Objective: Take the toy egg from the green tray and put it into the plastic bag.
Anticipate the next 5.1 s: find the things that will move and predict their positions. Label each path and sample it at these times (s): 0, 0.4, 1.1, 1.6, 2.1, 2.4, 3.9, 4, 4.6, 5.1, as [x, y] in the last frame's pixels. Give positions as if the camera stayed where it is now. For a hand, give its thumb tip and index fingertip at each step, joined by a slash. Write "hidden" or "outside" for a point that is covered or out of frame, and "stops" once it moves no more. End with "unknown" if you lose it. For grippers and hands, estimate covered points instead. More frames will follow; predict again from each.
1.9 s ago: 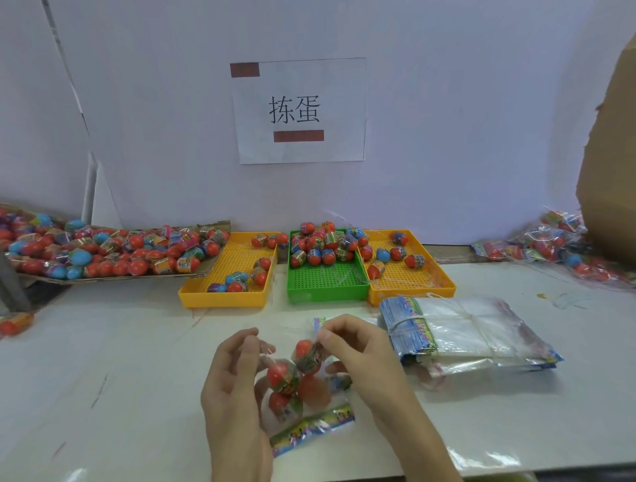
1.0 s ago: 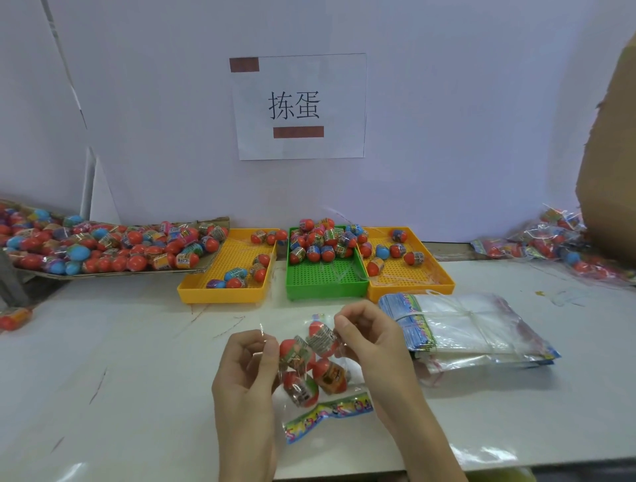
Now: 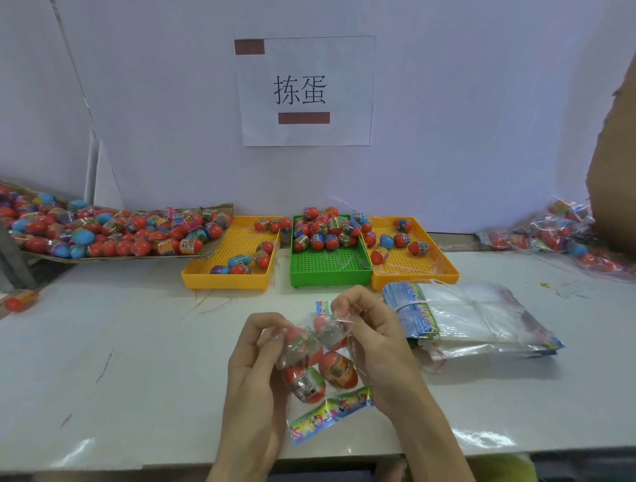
clear plastic bag of four red toy eggs: [322, 373] [318, 376] [315, 373] [316, 376] [323, 347] [318, 335] [311, 330] [310, 335] [312, 332] [310, 338]
left hand: [285, 332]/[290, 327] [277, 340]/[285, 355] [278, 339]/[274, 372] [286, 360]/[266, 377] [281, 332]/[289, 314] [264, 300]/[289, 316] [276, 319]/[269, 319] [277, 320]/[272, 323] [284, 318]/[287, 311] unknown
right hand: [337, 312]/[334, 319] [334, 316]/[334, 323] [340, 334]/[350, 339] [328, 332]/[343, 343] [355, 323]/[344, 330] [373, 300]/[338, 314] [296, 327]/[326, 291] [293, 327]/[321, 295] [320, 303]/[326, 297] unknown

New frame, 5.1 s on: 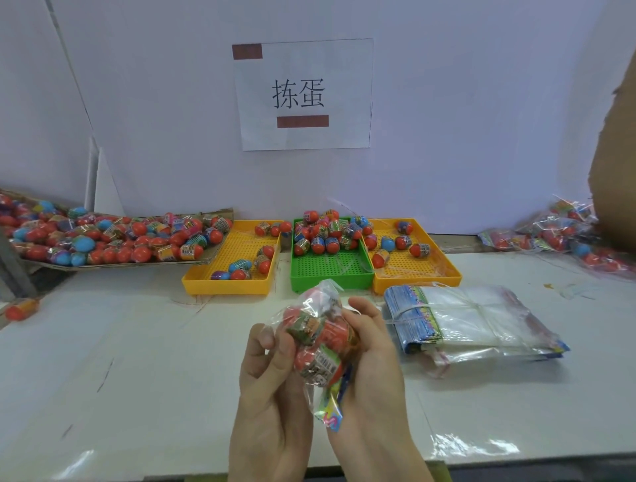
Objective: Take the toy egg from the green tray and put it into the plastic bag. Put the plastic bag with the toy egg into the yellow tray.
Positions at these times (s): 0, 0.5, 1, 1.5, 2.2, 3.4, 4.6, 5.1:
clear plastic bag of four red toy eggs: [311, 346] [310, 351] [315, 353] [366, 289] hidden hidden hidden hidden
clear plastic bag with colorful header: hidden hidden hidden [362, 342] [362, 342] [343, 335] [266, 340] [255, 343]

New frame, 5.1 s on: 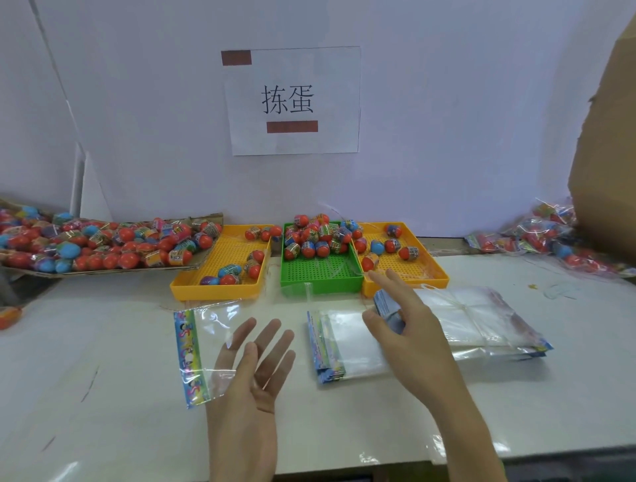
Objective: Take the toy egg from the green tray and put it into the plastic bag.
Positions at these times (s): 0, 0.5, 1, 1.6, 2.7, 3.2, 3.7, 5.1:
clear plastic bag with colorful header: [243, 348] [243, 349] [256, 345] [267, 344] [279, 346] [282, 347] [240, 351] [236, 348]
left hand: [249, 343]/[254, 319] [250, 340]/[252, 317] [266, 339]/[270, 312] [257, 337]/[286, 318] unknown
right hand: [365, 309]/[365, 268] [309, 329]/[301, 323] [307, 335]/[314, 342] [307, 344]/[321, 336] [296, 343]/[323, 355] [291, 336]/[326, 354] [295, 353]/[298, 363] [373, 258]/[371, 247]

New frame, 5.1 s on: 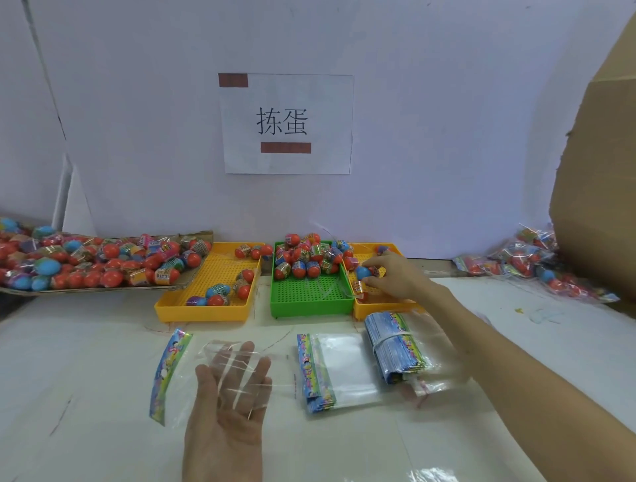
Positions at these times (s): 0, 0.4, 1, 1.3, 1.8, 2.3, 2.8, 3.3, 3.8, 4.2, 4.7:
clear plastic bag with colorful header: [224, 378] [223, 378] [222, 380] [226, 376] [232, 374] [236, 370] [234, 372] stops
blue toy egg: [363, 272] [368, 263] [330, 309] [297, 374] [292, 366] [254, 347] [240, 353] [240, 356] [236, 363] stops
red toy egg with orange label: [360, 290] [360, 290] [360, 290] [360, 290] [360, 290] [360, 290] [360, 290] [357, 287] [279, 344] [260, 368] [250, 354]
red toy egg with dark blue label: [386, 284] [386, 284] [386, 284] [386, 284] [386, 284] [386, 284] [378, 282] [374, 281] [328, 320] [299, 343] [292, 330]
right hand: [364, 280]/[361, 268] [365, 263]/[367, 260] [342, 312]/[321, 289] [309, 382]/[289, 342] [306, 372]/[287, 329] [267, 352]/[258, 300] [371, 286]/[377, 265] [359, 297]/[359, 282] [298, 341]/[302, 301] [278, 366]/[270, 303] [265, 358]/[274, 315]

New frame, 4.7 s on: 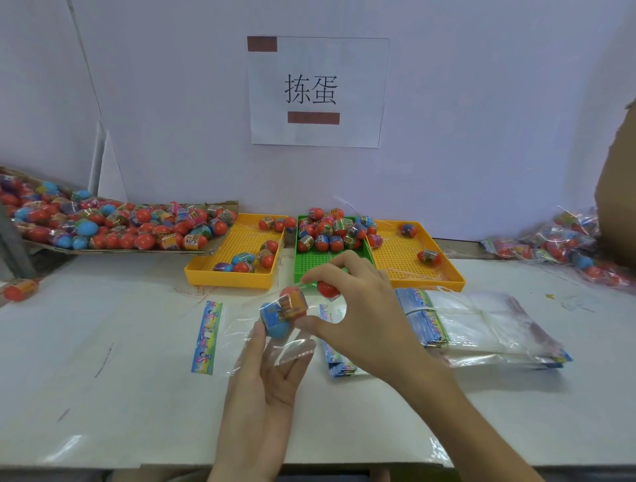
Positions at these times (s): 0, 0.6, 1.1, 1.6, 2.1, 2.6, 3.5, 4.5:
clear plastic bag with colorful header: [258, 333] [256, 332] [259, 329] [256, 333] [256, 333] [254, 336] [272, 328] [322, 357]
blue toy egg: [275, 319] [268, 321] [268, 320] [261, 318] [260, 317] [255, 316] [256, 314] [312, 369]
red toy egg with orange label: [292, 303] [278, 307] [279, 307] [277, 311] [275, 306] [269, 313] [277, 292] [307, 343]
red toy egg with dark blue label: [329, 287] [336, 293] [309, 322] [279, 341] [277, 338] [271, 342] [279, 340] [341, 352]
red toy egg with green label: [429, 257] [429, 257] [429, 257] [429, 257] [425, 248] [306, 326] [305, 303] [322, 325]
left hand: [261, 321]/[289, 307] [257, 320]/[284, 306] [257, 320]/[285, 305] [253, 321]/[282, 308] [253, 323]/[280, 305] [250, 324]/[277, 306] [210, 341]/[257, 299] [282, 331]/[278, 330]
right hand: [291, 321]/[300, 282] [332, 304]/[339, 280] [318, 331]/[321, 317] [334, 305]/[315, 302] [431, 252]/[421, 248] [304, 339]/[313, 326] [325, 301]/[326, 306] [336, 312]/[333, 320]

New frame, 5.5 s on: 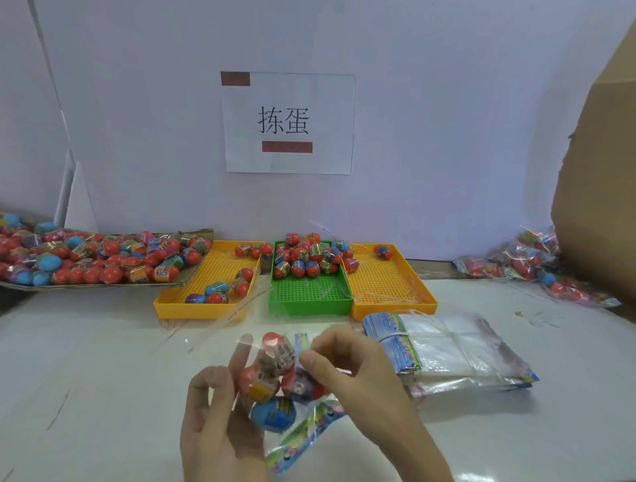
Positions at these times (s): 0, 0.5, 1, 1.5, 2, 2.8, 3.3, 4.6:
clear plastic bag with colorful header: [283, 393] [292, 388] [280, 398] [302, 401] [289, 407] [285, 412] [285, 426] [289, 441]
blue toy egg: [273, 413] [281, 406] [267, 418] [290, 421] [272, 434] [266, 438] [264, 455] [271, 469]
red toy egg with orange label: [257, 384] [268, 371] [258, 380] [297, 386] [261, 394] [269, 402] [265, 413] [276, 425]
red toy egg with dark blue label: [303, 384] [309, 378] [298, 395] [319, 408] [296, 418] [298, 425] [301, 441] [302, 454]
red toy egg with green label: [277, 353] [281, 343] [278, 351] [320, 374] [291, 383] [299, 389] [295, 400] [300, 415]
left hand: [219, 370]/[223, 380] [228, 360]/[230, 361] [221, 351]/[223, 361] [305, 362]/[291, 344] [277, 377]/[272, 363] [245, 372]/[261, 358] [230, 370]/[241, 357] [256, 373]/[262, 353]
right hand: [295, 354]/[305, 362] [298, 346]/[313, 361] [317, 361]/[325, 347] [313, 345]/[319, 352] [289, 359]/[293, 336] [300, 350]/[300, 345] [304, 339]/[301, 347] [300, 344]/[311, 337]

